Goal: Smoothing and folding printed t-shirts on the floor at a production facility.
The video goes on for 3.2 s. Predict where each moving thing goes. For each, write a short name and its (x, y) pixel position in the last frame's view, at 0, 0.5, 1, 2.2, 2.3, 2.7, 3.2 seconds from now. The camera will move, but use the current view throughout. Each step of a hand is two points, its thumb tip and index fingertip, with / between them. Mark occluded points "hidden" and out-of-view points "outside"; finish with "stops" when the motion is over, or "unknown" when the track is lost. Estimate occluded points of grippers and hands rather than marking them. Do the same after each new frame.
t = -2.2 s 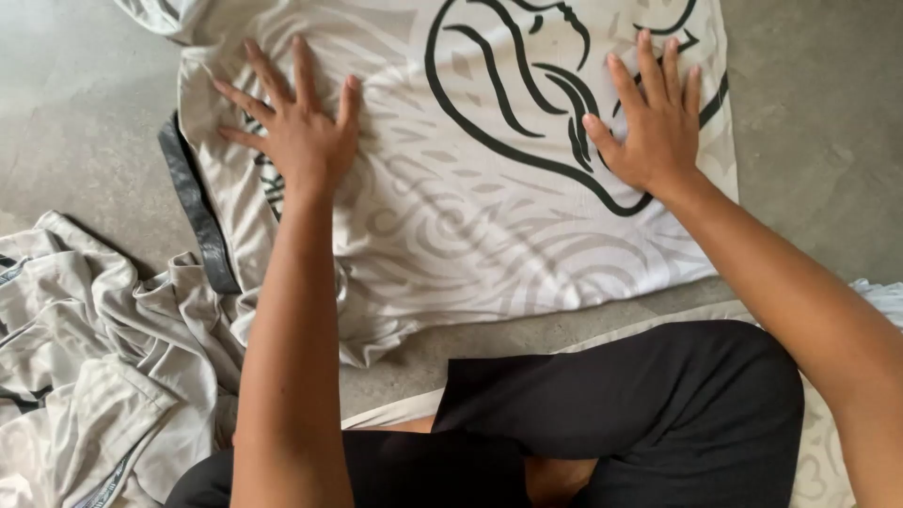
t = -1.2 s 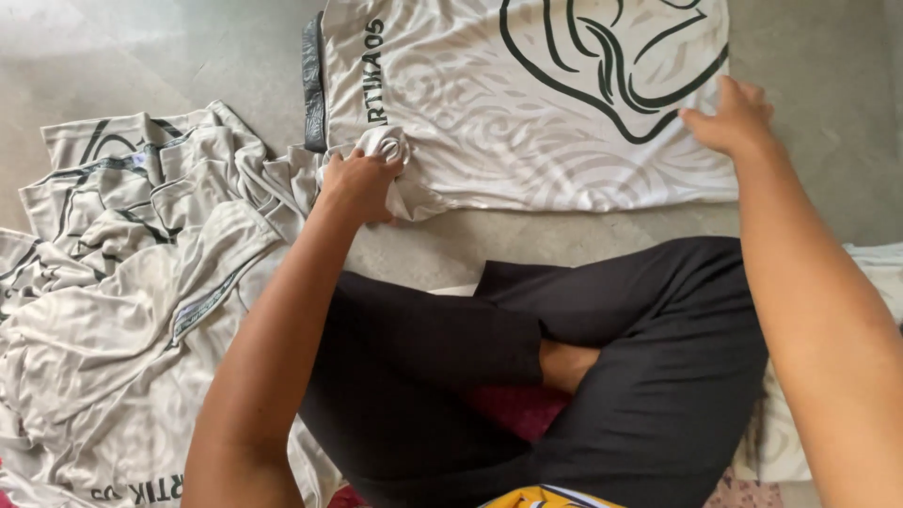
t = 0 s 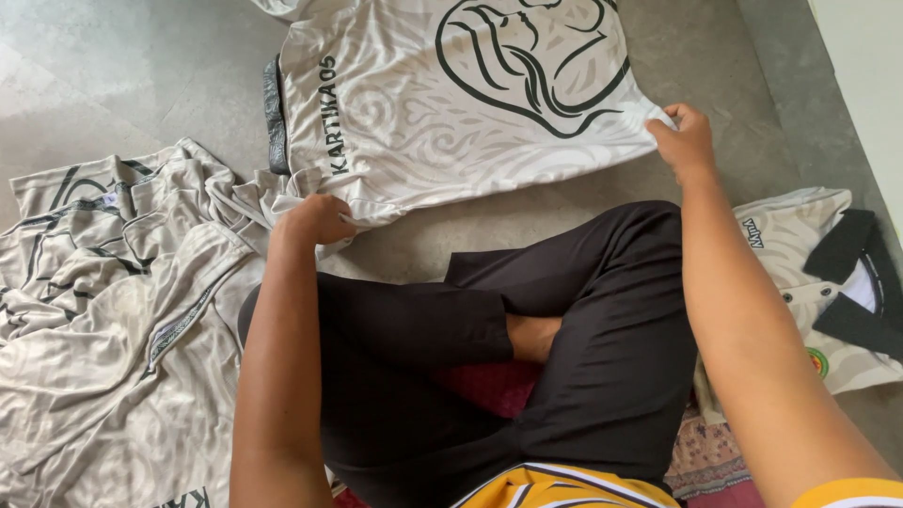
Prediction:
white patterned long-sleeve shirt with mother-and-child print: (459, 87) (457, 98) (461, 95) (468, 115) stops
left hand: (353, 232)/(348, 220) (348, 225)/(341, 218) (356, 230)/(343, 221) (359, 271)/(360, 255) (352, 275)/(353, 261) (358, 277)/(344, 266) (367, 272)/(339, 259)
right hand: (651, 120)/(659, 117) (643, 170)/(661, 173) (647, 137)/(660, 154) (660, 191)/(673, 193) (669, 192)/(673, 197) (667, 201)/(667, 179) (666, 179)/(675, 176)

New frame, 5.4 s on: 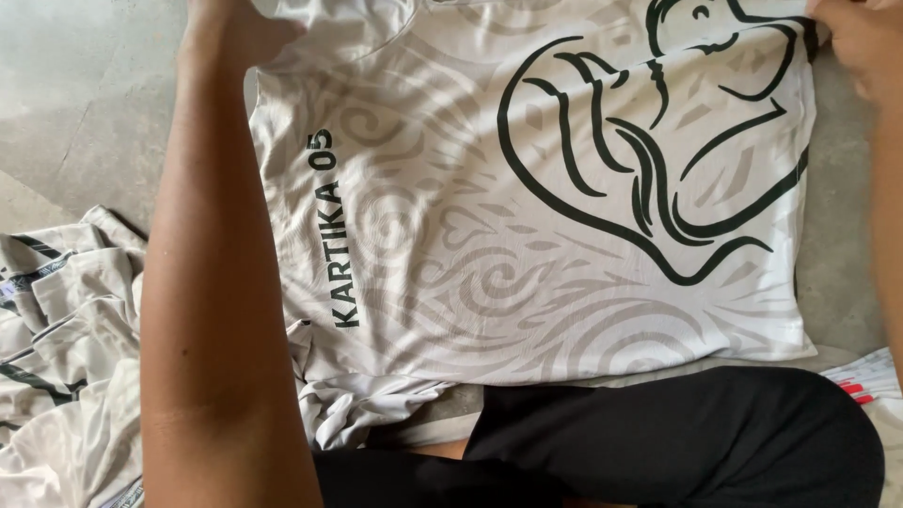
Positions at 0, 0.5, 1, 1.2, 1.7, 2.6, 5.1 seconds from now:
white patterned long-sleeve shirt with mother-and-child print: (529, 190) (524, 181) (508, 160) (504, 149) (501, 154) (471, 134) (457, 91)
left hand: (241, 57)/(228, 47) outside unknown

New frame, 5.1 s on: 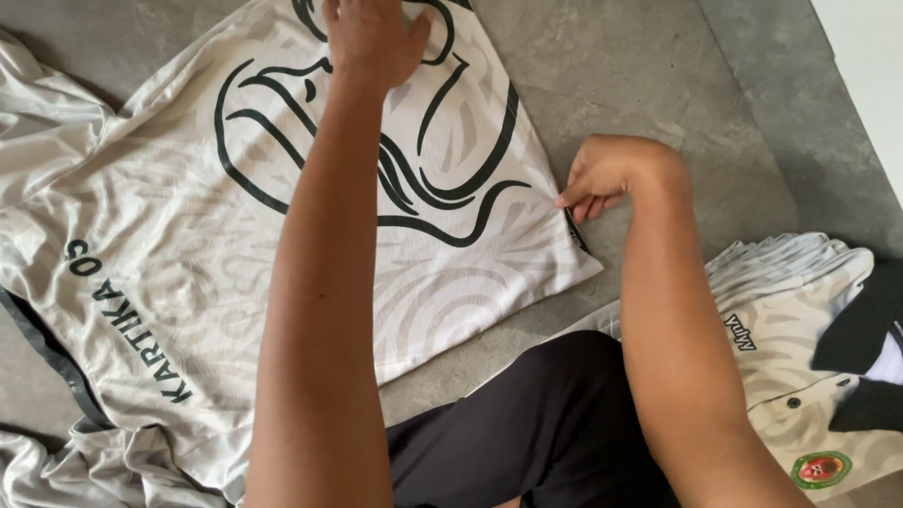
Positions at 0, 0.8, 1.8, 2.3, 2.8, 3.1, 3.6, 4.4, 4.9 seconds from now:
white patterned long-sleeve shirt with mother-and-child print: (254, 214) (300, 230) (320, 229) (338, 235) (339, 233) (322, 238) (298, 271) (298, 271) (310, 268)
right hand: (563, 209)/(572, 215) (578, 219)/(586, 222) (587, 214)/(594, 216) (594, 195)/(623, 197) (609, 250)/(639, 223) (617, 240)/(635, 215) (628, 225)/(638, 212) (636, 224)/(620, 218) (621, 249)/(615, 234)

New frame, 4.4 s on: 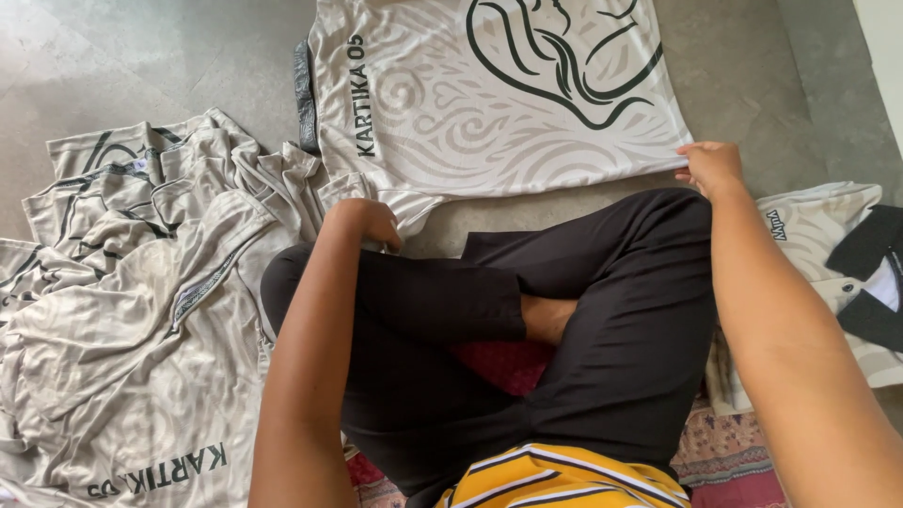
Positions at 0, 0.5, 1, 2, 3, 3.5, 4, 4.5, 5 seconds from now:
white patterned long-sleeve shirt with mother-and-child print: (487, 76) (491, 82) (492, 76) (492, 76) (488, 75) (476, 74) (465, 67) stops
left hand: (395, 256)/(386, 240) (407, 240)/(389, 224) (383, 239)/(390, 216) (381, 243)/(387, 222) (367, 232)/(371, 201) (330, 104)/(336, 92) (338, 116)/(311, 98) (314, 136)/(314, 138) (317, 146)/(305, 126)
right hand: (693, 153)/(681, 151) (677, 168)/(675, 158) (679, 173)/(675, 164) (684, 177)/(692, 163) (685, 168)/(684, 164) (653, 75)/(656, 62) (637, 76)/(649, 51) (636, 91)/(633, 94) (644, 83)/(639, 84)

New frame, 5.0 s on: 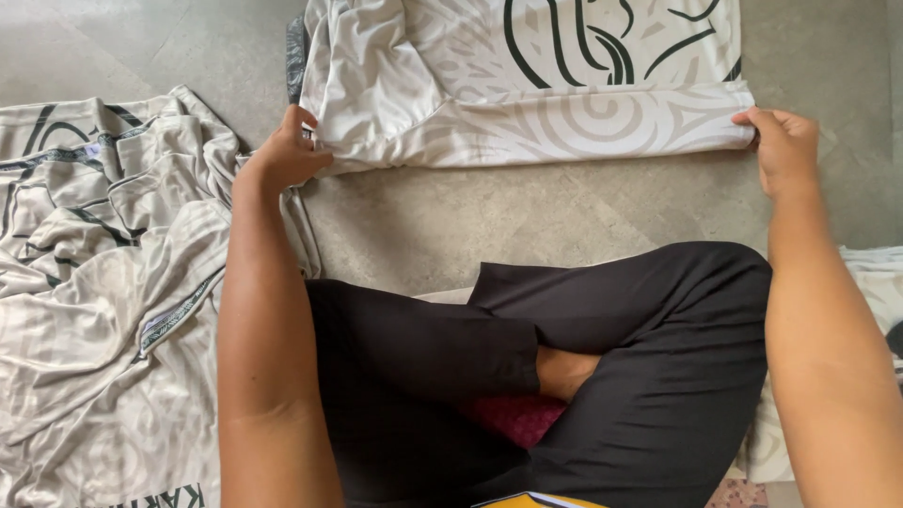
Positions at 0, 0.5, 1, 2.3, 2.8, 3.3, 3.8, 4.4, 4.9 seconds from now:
white patterned long-sleeve shirt with mother-and-child print: (522, 78) (523, 86) (522, 91) (525, 87) (530, 91) (532, 92) (552, 130) (534, 126) (532, 126)
left hand: (327, 160)/(312, 128) (333, 150)/(331, 134) (338, 172)/(326, 166) (334, 156)/(320, 127) (363, 170)/(341, 148) (350, 189)/(348, 165) (362, 158)/(355, 184) (359, 92)/(352, 81) (384, 60)/(387, 49)
right hand: (749, 115)/(742, 115) (742, 126)/(763, 91) (737, 135)/(735, 113) (741, 95)/(748, 87) (698, 102)/(712, 75) (723, 149)/(753, 155) (758, 152)/(812, 119) (504, 210)/(498, 188) (520, 177)/(517, 162)

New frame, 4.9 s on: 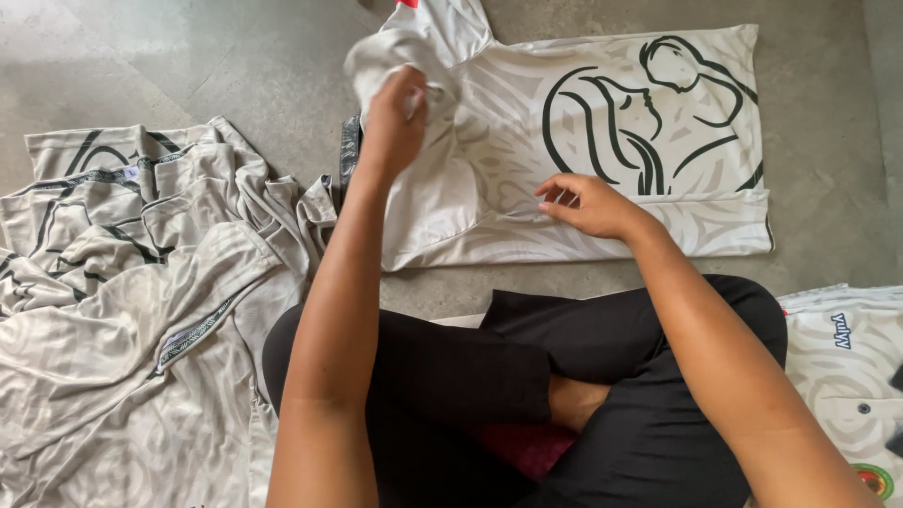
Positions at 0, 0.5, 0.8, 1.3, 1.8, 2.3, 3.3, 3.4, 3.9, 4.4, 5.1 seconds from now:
white patterned long-sleeve shirt with mother-and-child print: (553, 162) (550, 156) (556, 150) (556, 155) (565, 146) (574, 154) (562, 145) (559, 147) (547, 162) (560, 162) (553, 164)
left hand: (424, 99)/(428, 89) (440, 189)/(443, 145) (409, 173)/(406, 165) (392, 192)/(391, 173) (380, 196)/(387, 185) (405, 226)/(407, 218) (378, 226)/(373, 216) (378, 226)/(377, 212) (397, 231)/(400, 223) (394, 232)/(395, 220) (452, 229)/(442, 215)
right hand: (543, 208)/(538, 195) (614, 148)/(616, 138) (730, 111)/(728, 96) (664, 149)/(692, 140) (742, 127)/(737, 123) (805, 189)/(809, 179) (762, 200)/(781, 206) (756, 201)/(775, 213) (750, 207)/(752, 209) (780, 199)/(786, 185) (767, 219)/(781, 190)

